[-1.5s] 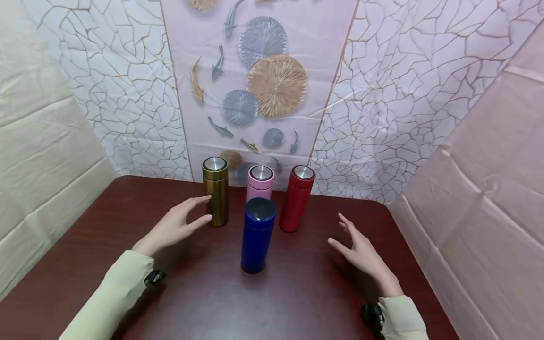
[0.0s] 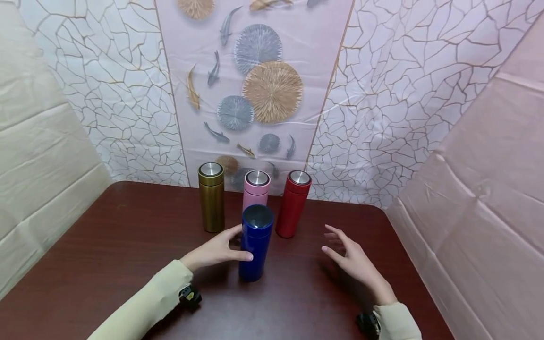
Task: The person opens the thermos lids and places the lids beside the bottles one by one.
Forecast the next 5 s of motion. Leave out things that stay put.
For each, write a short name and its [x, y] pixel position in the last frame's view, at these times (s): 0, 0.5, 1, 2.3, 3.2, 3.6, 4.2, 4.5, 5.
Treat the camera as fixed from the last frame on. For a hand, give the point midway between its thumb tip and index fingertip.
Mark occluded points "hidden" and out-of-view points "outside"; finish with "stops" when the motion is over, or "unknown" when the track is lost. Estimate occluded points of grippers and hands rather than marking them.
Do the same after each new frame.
blue thermos bottle: [253, 254] [254, 255] [256, 257] [242, 239] [243, 248] [243, 252] [247, 257] [249, 259] [250, 264]
blue thermos lid: [258, 220] [258, 221] [262, 224] [257, 200] [276, 223] [278, 228] [283, 235] [286, 241] [289, 247]
left hand: [262, 239] [264, 240] [267, 244] [256, 229] [260, 241] [261, 246] [265, 252] [266, 255] [269, 261]
right hand: [328, 236] [325, 235] [327, 236] [327, 236] [324, 237] [314, 235] [301, 238] [295, 240] [290, 243]

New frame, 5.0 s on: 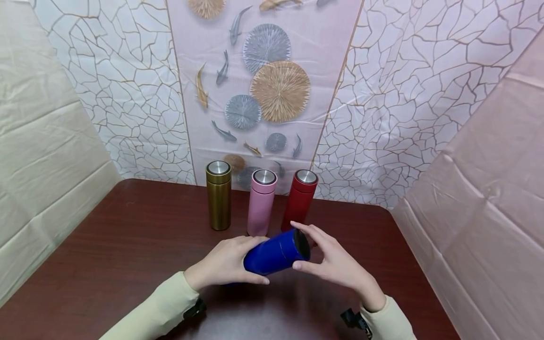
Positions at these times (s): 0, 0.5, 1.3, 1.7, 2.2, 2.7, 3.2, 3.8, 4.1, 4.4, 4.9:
blue thermos bottle: [257, 262] [257, 268] [257, 277] [254, 278] [251, 280] [246, 286] [245, 263] [245, 254] [246, 255] [247, 254] [243, 258]
blue thermos lid: [296, 246] [297, 252] [299, 259] [297, 258] [295, 261] [292, 267] [288, 252] [290, 246] [291, 247] [291, 248] [288, 255]
left hand: [276, 259] [277, 265] [276, 274] [274, 274] [272, 277] [266, 282] [265, 261] [265, 251] [267, 252] [267, 252] [264, 257]
right hand: [297, 242] [295, 250] [295, 257] [294, 256] [291, 260] [288, 266] [287, 251] [287, 241] [289, 244] [288, 246] [286, 258]

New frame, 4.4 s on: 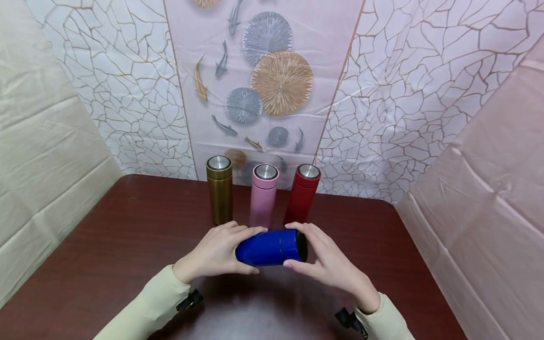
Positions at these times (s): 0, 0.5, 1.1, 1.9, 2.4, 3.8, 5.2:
blue thermos bottle: [248, 251] [245, 255] [240, 254] [242, 256] [242, 261] [240, 259] [238, 260]
blue thermos lid: [293, 246] [290, 253] [286, 248] [286, 249] stops
left hand: [269, 249] [266, 254] [262, 253] [261, 255] [261, 258] stops
right hand: [291, 243] [288, 256] [286, 247] [290, 245] [288, 250] stops

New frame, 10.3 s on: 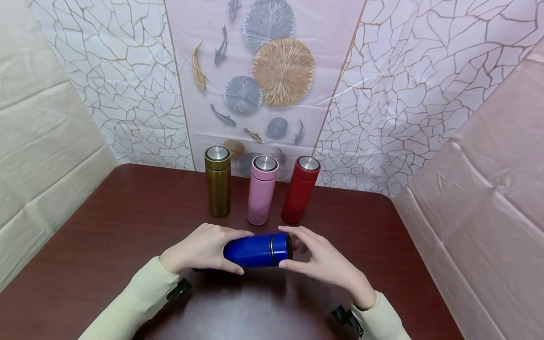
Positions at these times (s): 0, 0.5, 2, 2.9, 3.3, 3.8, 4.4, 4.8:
blue thermos bottle: [235, 252] [236, 250] [231, 247] stops

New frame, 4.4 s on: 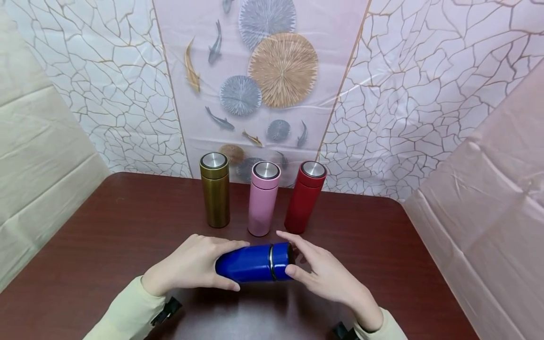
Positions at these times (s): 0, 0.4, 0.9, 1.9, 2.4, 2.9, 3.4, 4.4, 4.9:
blue thermos lid: [283, 260] [283, 261] [283, 260] [289, 263] [300, 257] [331, 229] [368, 214] [388, 238] [389, 243]
right hand: [285, 250] [282, 255] [283, 254] [285, 264] [298, 257] [329, 228] [365, 213] [388, 235] [392, 241]

